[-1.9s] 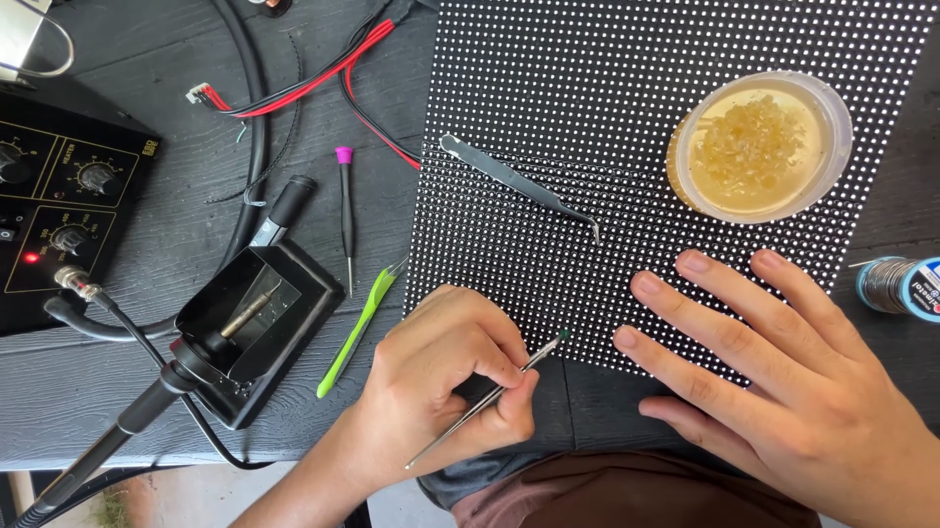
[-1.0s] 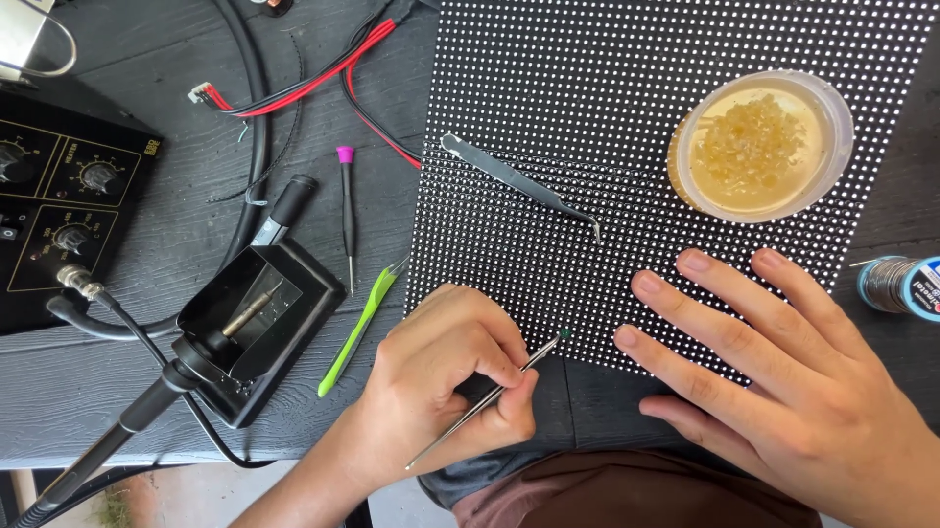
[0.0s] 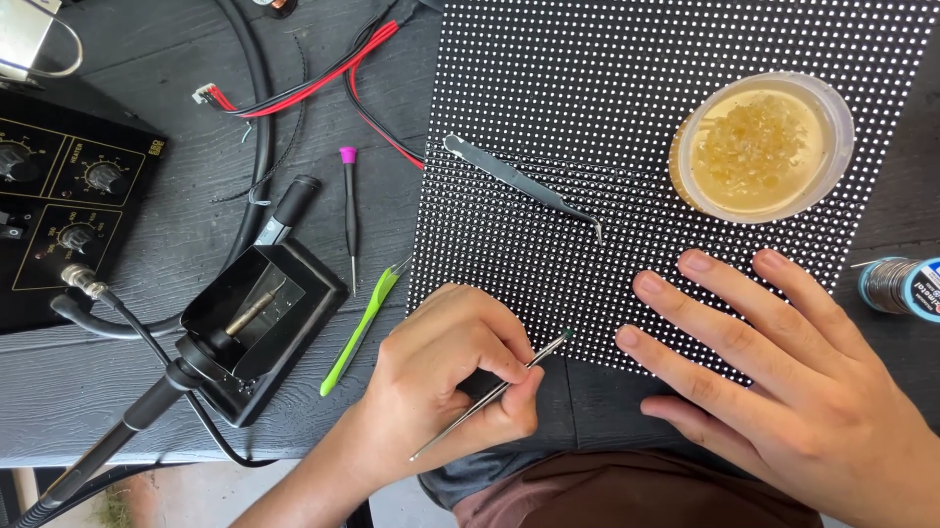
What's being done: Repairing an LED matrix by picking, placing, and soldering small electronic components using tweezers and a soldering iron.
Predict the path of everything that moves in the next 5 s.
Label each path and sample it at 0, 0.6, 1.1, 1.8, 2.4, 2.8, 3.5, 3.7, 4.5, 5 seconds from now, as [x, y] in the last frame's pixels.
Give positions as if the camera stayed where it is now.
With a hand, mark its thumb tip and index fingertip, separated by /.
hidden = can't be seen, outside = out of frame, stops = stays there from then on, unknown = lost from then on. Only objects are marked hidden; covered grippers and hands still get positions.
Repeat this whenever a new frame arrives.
silver perforated tweezers: [488, 399] [486, 399] [488, 401] [485, 401] [485, 403] [486, 404] [475, 408] [466, 418] outside [687, 323]
left hand: [538, 364]/[510, 382] [537, 365]/[509, 382] [537, 366]/[509, 383] [535, 369]/[507, 385] [537, 373]/[509, 388] [538, 371]/[509, 388] [528, 376]/[499, 392] [525, 394]/[489, 398] outside [582, 411]/[614, 433]
right hand: [645, 393]/[626, 331] [644, 392]/[625, 331] [642, 395]/[623, 334] [642, 395]/[623, 333] [642, 394]/[623, 333] [641, 395]/[623, 333] [643, 392]/[624, 336] [645, 402]/[625, 343] outside outside

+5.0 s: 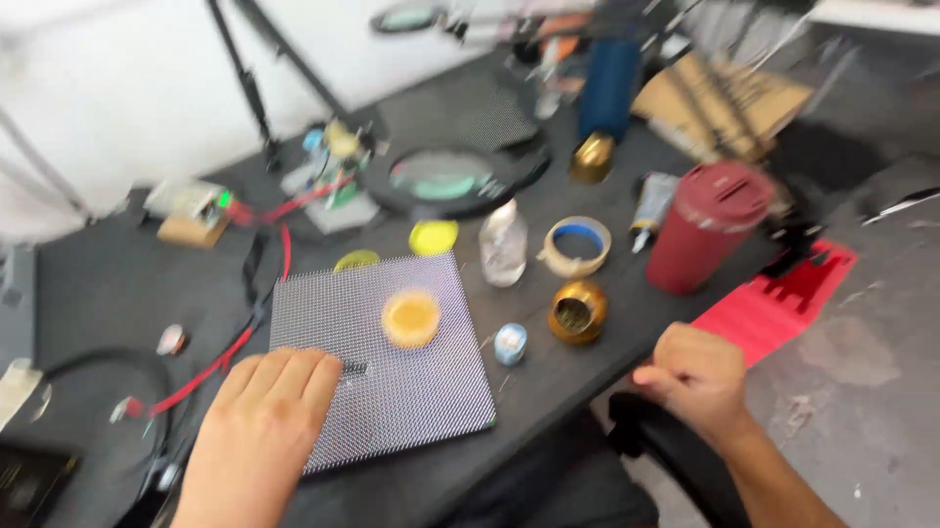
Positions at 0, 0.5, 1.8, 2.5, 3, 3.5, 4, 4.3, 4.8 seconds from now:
silver perforated tweezers: [381, 371] [341, 315] [323, 321] stops
green toothbrush: hidden hidden [266, 465] outside [316, 349] [324, 362] [311, 379] [307, 383] [317, 400]
clear spray bottle: [502, 245] [502, 245] [584, 286] [486, 488] [454, 476] [448, 478] [518, 291] [504, 255] [493, 257]
left hand: [314, 388]/[323, 387] [303, 336]/[319, 334] [233, 479]/[224, 495] outside [241, 343]/[237, 380] [258, 354]/[249, 390] [268, 357]/[245, 396] [272, 356]/[246, 396] [287, 367]/[257, 398]
right hand: [639, 371]/[663, 380] [716, 353]/[722, 339] [554, 316]/[544, 244] [431, 503]/[395, 417] [396, 509]/[357, 429] [387, 502]/[354, 442] [471, 289]/[487, 227] [455, 263]/[480, 230] [473, 273]/[484, 219]

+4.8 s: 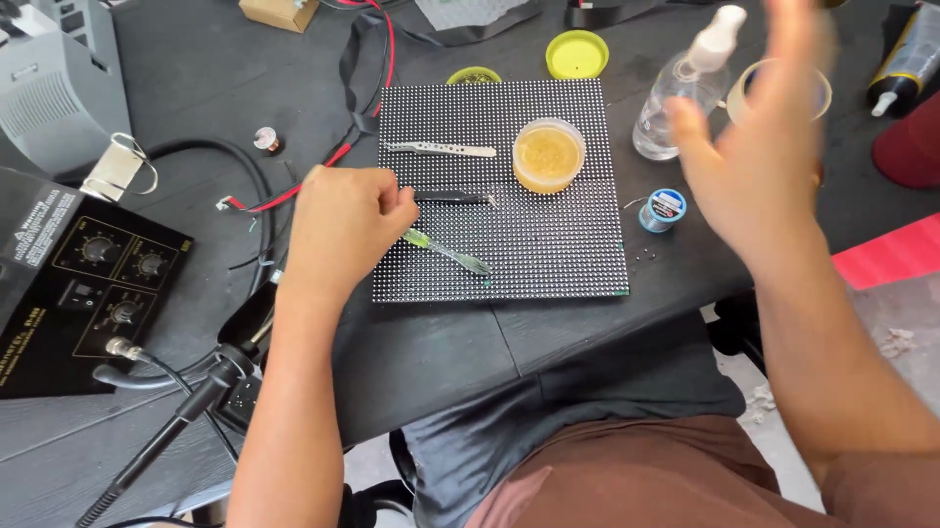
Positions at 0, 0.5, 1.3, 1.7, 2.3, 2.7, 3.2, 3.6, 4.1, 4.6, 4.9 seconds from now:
green toothbrush: [416, 238] [420, 249] [418, 250] [413, 247] [411, 258] [409, 244] [405, 201] [453, 210] [440, 201] [440, 180] [448, 182]
left hand: [404, 194]/[374, 223] [421, 192]/[391, 233] [402, 192]/[399, 218] [390, 190]/[391, 216] [380, 202]/[385, 229] [378, 192]/[373, 232] [377, 147]/[361, 197] [427, 158]/[405, 203] [422, 149]/[396, 193] [443, 149]/[399, 182] [451, 152]/[407, 182]
right hand: [688, 107]/[766, 8] [512, 227]/[460, 216] [514, 239]/[463, 232] [513, 240]/[460, 233] [510, 241]/[459, 233] [505, 232]/[457, 223] [555, 234]/[518, 211] [580, 300]/[584, 216] [583, 288]/[589, 204] [588, 288]/[598, 193] [587, 286]/[600, 194]

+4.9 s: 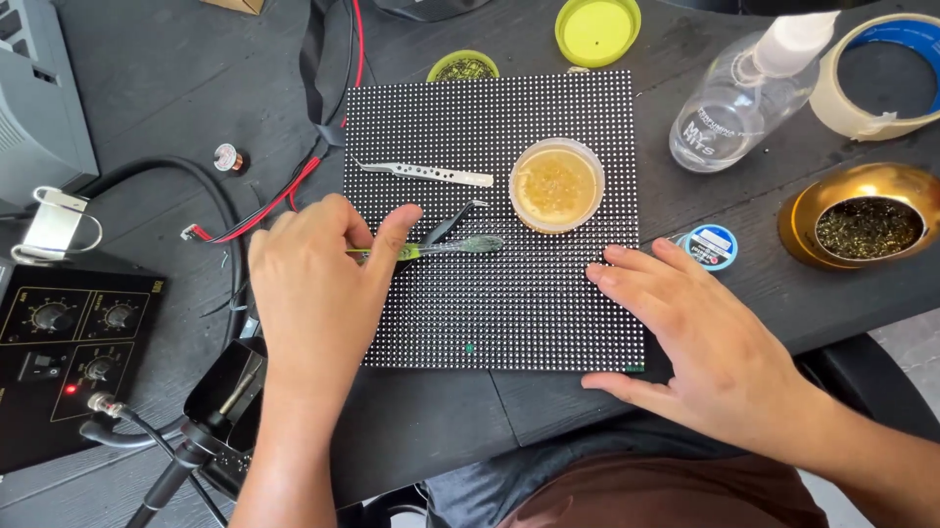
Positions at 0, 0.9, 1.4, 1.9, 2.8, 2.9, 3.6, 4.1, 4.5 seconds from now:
green toothbrush: [407, 251] [431, 338] [436, 281] [405, 360] [389, 351] [391, 338] [380, 330] [375, 317] [375, 326]
left hand: [409, 212]/[354, 257] [414, 261]/[385, 301] [419, 229]/[391, 278] [398, 288]/[363, 318] [369, 279]/[343, 310] [372, 269]/[336, 308] [345, 267]/[329, 302] [329, 266]/[326, 286] [334, 274]/[322, 296]
right hand: [587, 383]/[602, 281] [583, 378]/[593, 284] [579, 372]/[589, 284] [575, 373]/[581, 289] [575, 371]/[568, 313] [575, 372]/[567, 314] [575, 373]/[566, 315] [574, 377]/[565, 318] [571, 381]/[562, 324]

